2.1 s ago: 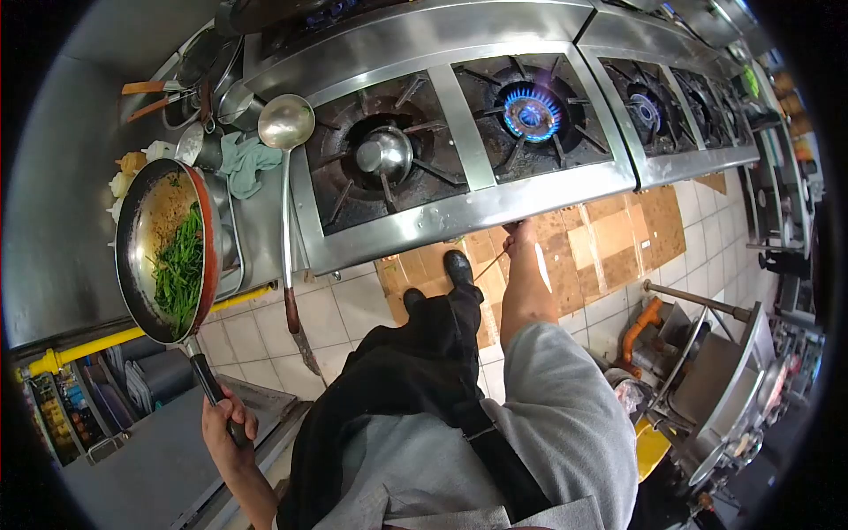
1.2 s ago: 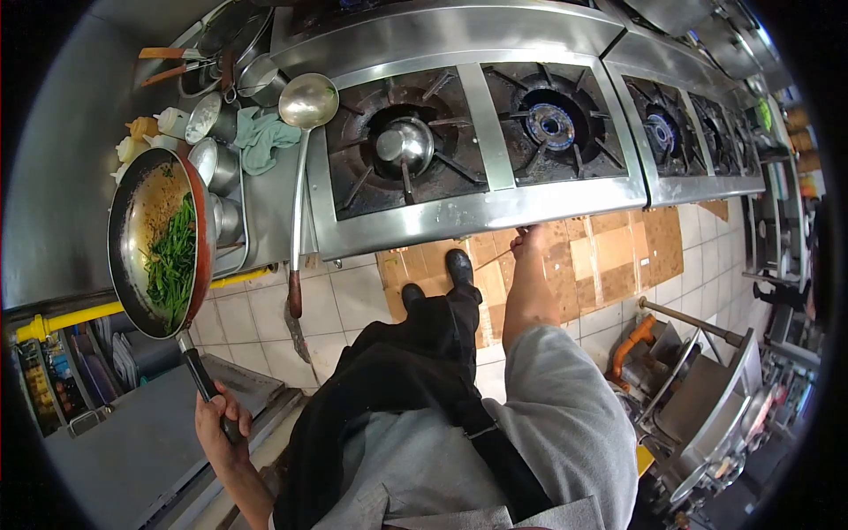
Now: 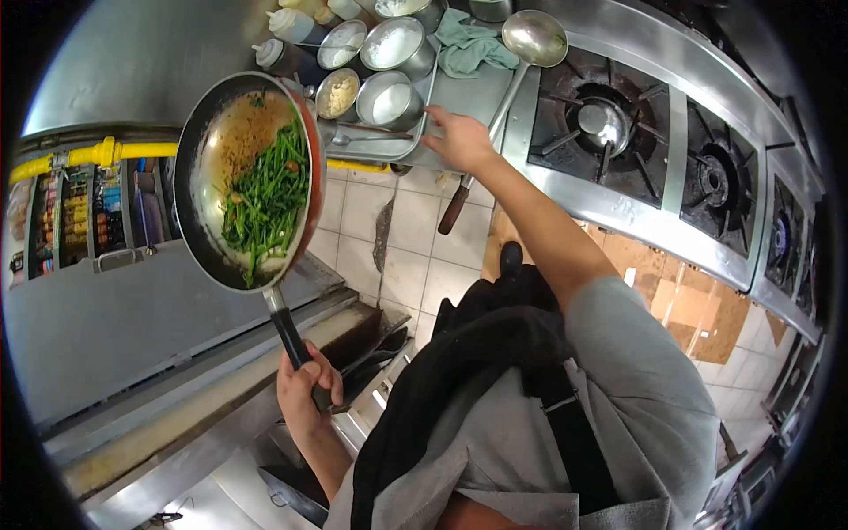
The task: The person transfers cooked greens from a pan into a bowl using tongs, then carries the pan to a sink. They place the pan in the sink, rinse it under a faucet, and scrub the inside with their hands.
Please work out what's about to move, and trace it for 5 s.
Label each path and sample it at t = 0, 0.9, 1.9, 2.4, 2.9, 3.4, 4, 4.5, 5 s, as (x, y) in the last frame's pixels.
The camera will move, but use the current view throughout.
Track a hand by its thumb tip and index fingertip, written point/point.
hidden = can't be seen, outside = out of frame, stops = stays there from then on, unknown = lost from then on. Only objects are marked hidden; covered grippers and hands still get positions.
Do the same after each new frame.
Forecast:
frying pan with black handle: (249, 182) (788, 408) hidden hidden hidden hidden hidden hidden hidden
cooked leafy greens: (266, 201) (769, 421) hidden hidden hidden hidden hidden hidden hidden
left hand: (311, 360)/(311, 347) outside/(613, 521) unknown
right hand: (425, 131)/(429, 116) (583, 462)/(578, 460) (742, 479)/(743, 478) (756, 477)/(756, 477) unknown

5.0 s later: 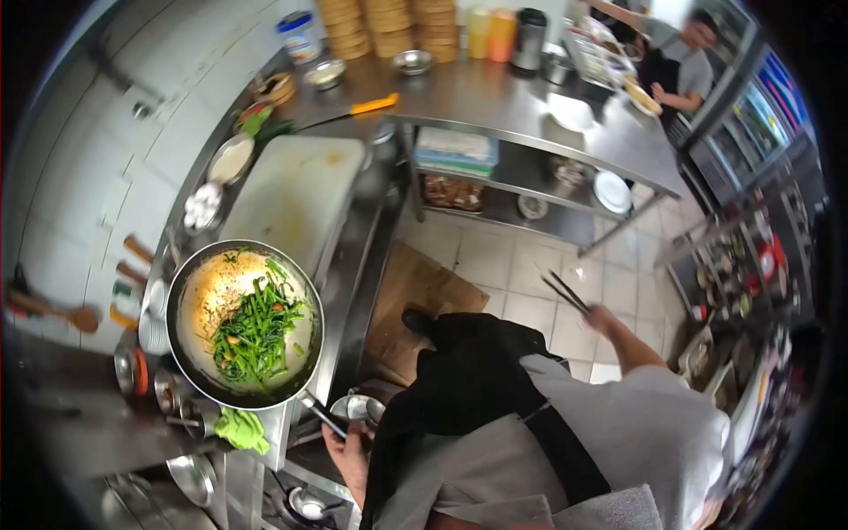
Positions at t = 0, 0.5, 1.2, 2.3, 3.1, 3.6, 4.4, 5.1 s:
frying pan with black handle: (245, 325) (451, 231) (574, 148) (536, 101) (543, 104) (543, 105) (539, 98) (524, 106)
metal tongs: (570, 295) (627, 351) (606, 141) (567, 110) (581, 93) (561, 109) (589, 64) (591, 117)
cooked leafy greens: (258, 333) (453, 248) (571, 162) (535, 115) (543, 116) (541, 116) (541, 109) (527, 116)
left hand: (353, 420)/(344, 416) (467, 349)/(460, 350) (578, 244)/(571, 243) (547, 176)/(543, 178) (553, 172)/(549, 173) (558, 175)/(552, 176) (553, 165)/(548, 166) (543, 174)/(538, 176)
right hand: (583, 312)/(584, 315) (621, 367)/(621, 377) (621, 145)/(618, 144) (578, 113)/(578, 112) (595, 97)/(593, 92) (577, 107)/(574, 109) (604, 69)/(599, 64) (603, 118)/(601, 114)

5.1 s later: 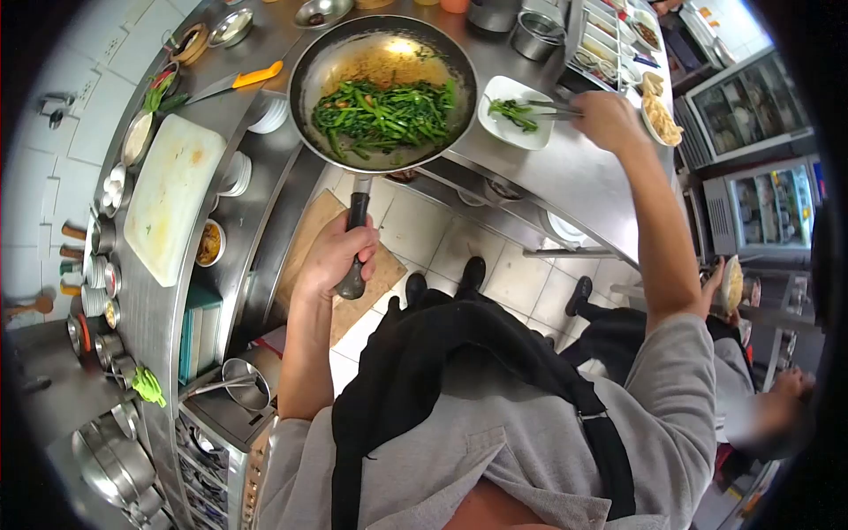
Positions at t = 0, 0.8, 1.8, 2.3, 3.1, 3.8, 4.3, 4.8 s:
frying pan with black handle: (383, 94) (389, 87) (389, 84) (371, 76) (363, 78) (353, 88) stops
metal tongs: (554, 110) (449, 86) (580, 74) (421, 72) (366, 127) (392, 62) (440, 64) (415, 117)
cooked leafy greens: (384, 114) (387, 108) (390, 102) (366, 93) (359, 90) (354, 109) (351, 109) (348, 104)
right hand: (578, 117)/(581, 109) (489, 88)/(491, 78) (607, 95)/(609, 82) (465, 83)/(469, 64) (404, 123)/(411, 116) (438, 58)/(442, 50) (483, 61)/(488, 57) (443, 121)/(460, 116)

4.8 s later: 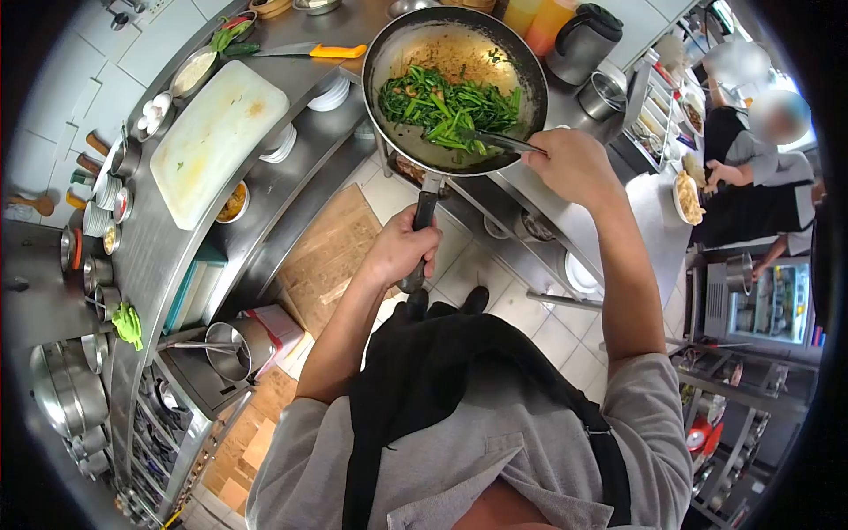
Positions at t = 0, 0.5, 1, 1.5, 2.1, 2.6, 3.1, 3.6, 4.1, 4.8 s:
frying pan with black handle: (454, 91) (462, 88) (478, 82) (480, 82) (489, 79) (480, 76) (482, 78) (488, 83) stops
metal tongs: (504, 142) (504, 134) (643, 130) (612, 171) (578, 156) (613, 183) (599, 208) (602, 201) (614, 177) (519, 106)
cooked leafy greens: (448, 109) (452, 103) (475, 101) (476, 101) (486, 98) (480, 96) (480, 97) (484, 101) (483, 104) (475, 106)
left hand: (441, 230)/(435, 225) (447, 226)/(440, 219) (454, 210)/(448, 208) (452, 212)/(446, 208) (459, 209)/(451, 206) (453, 211)/(446, 208) (450, 211)/(443, 211) (453, 217)/(444, 215) stops
right hand: (529, 154)/(541, 153) (530, 147)/(535, 145) (665, 146)/(667, 151) (629, 190)/(638, 187) (607, 162)/(607, 164) (624, 208)/(632, 203) (609, 228)/(593, 232) (611, 221)/(606, 233) (635, 195)/(637, 189) (550, 118)/(554, 109)

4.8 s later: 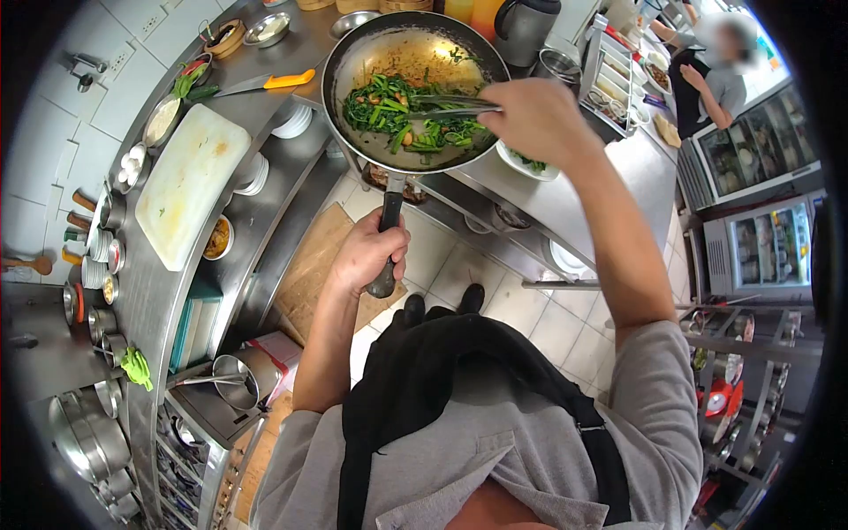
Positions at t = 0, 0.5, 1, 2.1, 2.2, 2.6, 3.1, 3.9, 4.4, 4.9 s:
frying pan with black handle: (416, 93) (419, 92) (421, 95) (431, 90) (431, 91) (432, 94) (439, 95) (463, 85) (456, 85) (451, 88)
metal tongs: (454, 106) (441, 118) (462, 126) (516, 110) (510, 89) (503, 113) (442, 87) (626, 17) (599, 90) (575, 143)
cooked leafy greens: (411, 115) (409, 113) (415, 112) (427, 110) (428, 111) (422, 116) (432, 118) (457, 109) stops
left hand: (409, 229)/(402, 227) (411, 228)/(402, 229) (412, 231)/(405, 229) (423, 219)/(417, 219) (422, 220)/(415, 219) (423, 227)/(415, 224) (427, 229)/(419, 225) (441, 209)/(434, 210) (434, 202)/(429, 205) (431, 208)/(426, 208)
right hand: (487, 112)/(492, 101) (479, 120)/(486, 116) (501, 126)/(508, 120) (550, 96)/(553, 94) (548, 83)/(551, 84) (532, 110)/(538, 110) (467, 88)/(477, 84) (663, 48)/(654, 44) (703, 83)/(699, 86) (602, 157)/(605, 150)

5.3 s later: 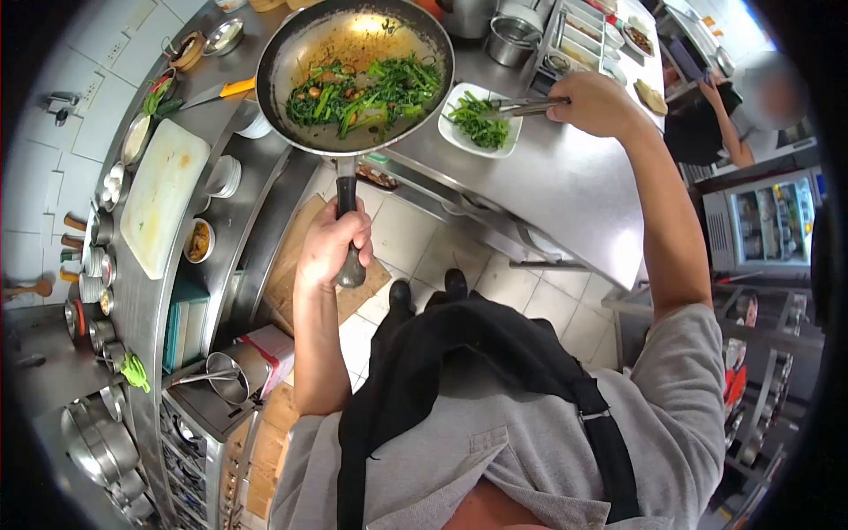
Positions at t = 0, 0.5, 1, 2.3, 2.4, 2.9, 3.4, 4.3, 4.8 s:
frying pan with black handle: (355, 76) (361, 68) (355, 68) (318, 98) (316, 101) (316, 94) (320, 101) (351, 87) (361, 81)
metal tongs: (525, 106) (532, 105) (508, 100) (389, 97) (380, 96) (279, 98) (341, 111) (406, 5) (418, 63)
cooked leafy greens: (366, 95) (373, 84) (365, 87) (322, 120) (321, 126) (318, 122) (322, 126) (365, 108) (370, 105)
left hand: (365, 213)/(361, 210) (385, 223)/(378, 221) (372, 217)/(367, 216) (352, 248)/(347, 246) (350, 253)/(346, 251) (360, 256)/(354, 250) (362, 248)/(356, 247) (377, 230)/(372, 231) (387, 223)/(380, 223)
right hand: (555, 110)/(563, 103) (563, 110)/(567, 108) (542, 99)/(547, 99) (432, 91)/(441, 85) (422, 88)/(430, 79) (325, 79)/(327, 76) (359, 94)/(364, 88) outside (450, 64)/(457, 52)

